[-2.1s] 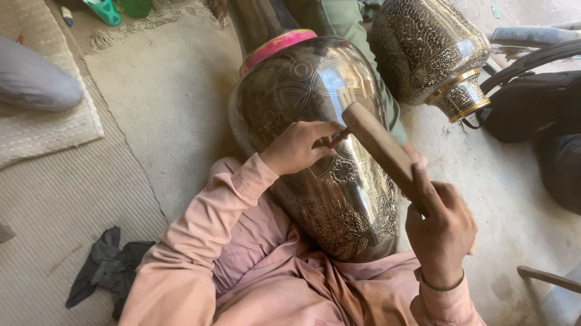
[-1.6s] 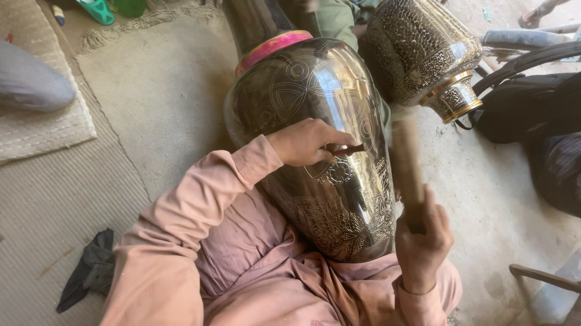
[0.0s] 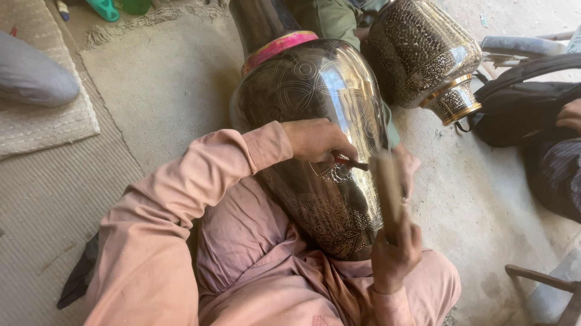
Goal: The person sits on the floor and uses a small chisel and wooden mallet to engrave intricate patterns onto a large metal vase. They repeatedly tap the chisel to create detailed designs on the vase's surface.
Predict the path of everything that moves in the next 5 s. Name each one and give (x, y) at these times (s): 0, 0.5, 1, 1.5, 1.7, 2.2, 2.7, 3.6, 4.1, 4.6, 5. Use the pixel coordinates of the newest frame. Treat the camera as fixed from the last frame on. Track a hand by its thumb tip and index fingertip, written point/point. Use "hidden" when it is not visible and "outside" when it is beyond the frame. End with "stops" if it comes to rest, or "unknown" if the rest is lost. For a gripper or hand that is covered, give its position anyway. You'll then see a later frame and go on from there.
small red-handled chisel: (350, 163) (320, 131) (302, 136) (334, 127) (344, 135) (348, 149) (316, 133) (309, 139) (304, 149) (293, 149) (291, 150)
wooden stick mallet: (390, 201) (393, 135) (361, 141) (400, 150) (400, 157) (390, 173) (394, 159) (368, 142) (369, 157) (322, 178) (336, 180)
left hand: (334, 165)/(358, 160) (328, 142)/(328, 125) (316, 140)/(305, 136) (335, 143)/(343, 123) (337, 147)/(355, 129) (335, 155)/(355, 144) (328, 141)/(322, 127) (320, 141)/(312, 130) (316, 145)/(306, 134) (314, 151)/(302, 147) (305, 150)/(291, 147)
right hand: (393, 227)/(409, 208) (415, 157)/(405, 129) (380, 149)/(349, 116) (418, 166)/(414, 146) (408, 185)/(420, 163) (400, 202)/(417, 180) (404, 189)/(416, 166) (367, 148)/(345, 117) (345, 158)/(332, 124) (320, 185)/(303, 151) (334, 184)/(317, 156)

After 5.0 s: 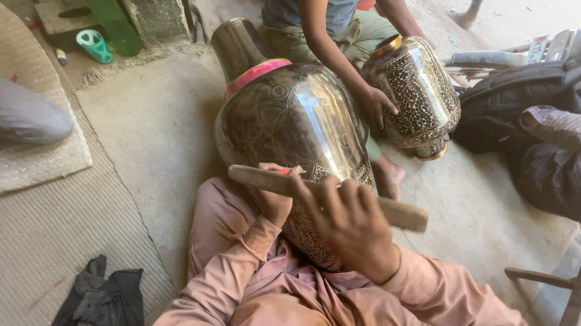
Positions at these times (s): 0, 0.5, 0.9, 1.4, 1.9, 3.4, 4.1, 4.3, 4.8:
small red-handled chisel: (283, 172) (275, 178) (270, 182) (269, 181) (280, 168) (331, 159) (325, 151) (295, 152) (293, 155)
wooden stick mallet: (325, 196) (386, 170) (396, 129) (415, 112) (346, 169) (387, 169) (388, 180) (380, 180) (356, 155)
left hand: (296, 171)/(283, 169) (291, 177)/(278, 172) (285, 181)/(273, 176) (286, 181)/(273, 175) (294, 169)/(281, 161) (326, 173)/(338, 155) (324, 165)/(332, 145) (308, 158)/(298, 143) (305, 158)/(293, 148)
right hand: (323, 200)/(305, 174) (376, 178)/(391, 160) (382, 138)/(396, 115) (382, 143)/(411, 122) (358, 194)/(361, 163) (404, 195)/(407, 167) (406, 198)/(401, 179) (391, 188)/(379, 168) (353, 159)/(332, 135)

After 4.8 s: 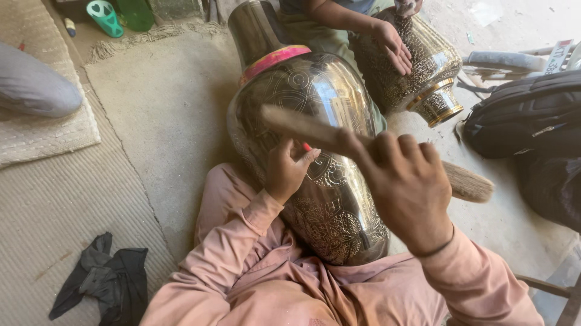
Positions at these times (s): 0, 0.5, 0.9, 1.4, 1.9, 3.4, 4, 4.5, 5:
small red-handled chisel: (306, 147) (257, 161) (222, 171) (223, 167) (220, 167) (273, 174) (354, 160) (308, 137) (319, 135)
wooden stick mallet: (374, 152) (348, 181) (341, 191) (345, 208) (344, 210) (343, 219) (361, 223) (387, 177) (380, 141)
left hand: (318, 150)/(307, 139) (304, 153)/(298, 152) (236, 169)/(224, 164) (240, 164)/(229, 155) (236, 164)/(227, 156) (287, 179)/(281, 170) (362, 174)/(350, 112) (320, 146)/(315, 126) (325, 150)/(330, 118)
right hand: (370, 155)/(351, 129) (346, 186)/(329, 159) (343, 229)/(353, 198) (330, 233)/(344, 207) (329, 236)/(343, 213) (324, 241)/(338, 224) (341, 234)/(349, 223) (369, 213)/(384, 189) (398, 169)/(395, 135)

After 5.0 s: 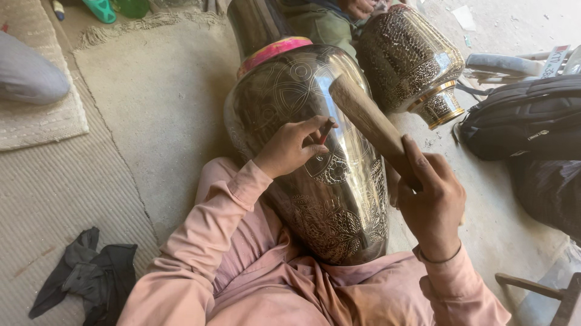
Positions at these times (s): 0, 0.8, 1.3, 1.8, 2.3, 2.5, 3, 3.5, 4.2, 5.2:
small red-handled chisel: (324, 135) (303, 140) (343, 146) (347, 157) (314, 136) (318, 137) (301, 144) (328, 135) (340, 142) (345, 155)
wooden stick mallet: (389, 143) (375, 144) (408, 173) (394, 190) (395, 156) (402, 154) (370, 147) (407, 161) (411, 167) (390, 195)
left hand: (329, 151)/(336, 118) (317, 145)/(304, 133) (338, 157)/(354, 135) (337, 167)/(358, 150) (325, 147)/(320, 123) (325, 148)/(321, 128) (315, 149)/(305, 139) (334, 151)/(336, 123) (336, 156)/(352, 131) (340, 165)/(360, 153)
right hand: (406, 173)/(405, 138) (388, 149)/(362, 121) (428, 195)/(420, 167) (399, 219)/(411, 196) (414, 174)/(408, 149) (418, 163)/(397, 142) (373, 151)/(356, 125) (411, 167)/(406, 143) (426, 198)/(429, 170) (385, 222)/(406, 199)

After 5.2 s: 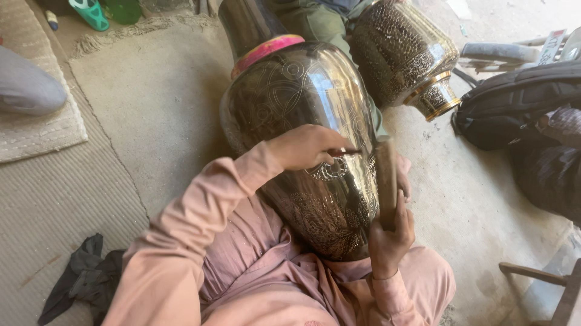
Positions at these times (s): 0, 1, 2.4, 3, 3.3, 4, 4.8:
small red-handled chisel: (340, 151) (339, 148) (319, 135) (300, 145) (293, 151) (307, 142) (311, 140)
wooden stick mallet: (388, 188) (388, 173) (395, 156) (374, 150) (341, 148) (380, 143) (372, 163)
left hand: (336, 161)/(355, 149) (332, 160)/(347, 139) (324, 148)/(325, 128) (310, 148)/(301, 140) (305, 153)/(296, 149) (319, 148)/(310, 133) (314, 148)/(303, 134)
right hand: (384, 216)/(403, 192) (406, 199)/(411, 176) (409, 162)/(395, 141) (365, 150)/(343, 120) (351, 157)/(327, 127) (393, 145)/(367, 117) (362, 160)/(342, 133)

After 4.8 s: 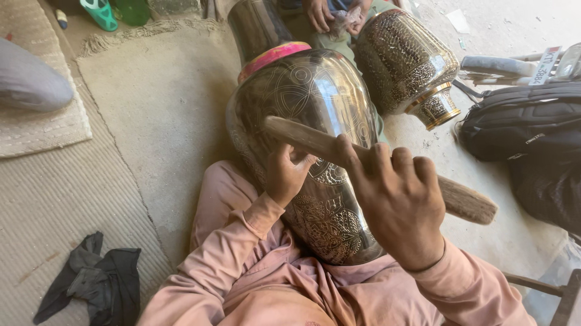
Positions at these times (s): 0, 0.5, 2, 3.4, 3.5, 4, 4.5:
small red-handled chisel: (315, 145) (317, 144) (313, 144) (340, 154) (341, 153) (325, 146) (317, 143)
wooden stick mallet: (377, 168) (392, 158) (386, 175) (399, 169) (389, 180) (389, 176) (391, 145)
left hand: (317, 152)/(308, 139) (328, 151)/(321, 137) (325, 154)/(318, 136) (335, 167)/(349, 147) (335, 167)/(346, 147) (329, 159)/(335, 133) (325, 154)/(324, 136)
right hand: (366, 165)/(348, 138) (395, 157)/(375, 129) (398, 187)/(397, 167) (396, 198)/(417, 175) (402, 196)/(404, 174) (395, 188)/(404, 169) (391, 154)/(397, 133)

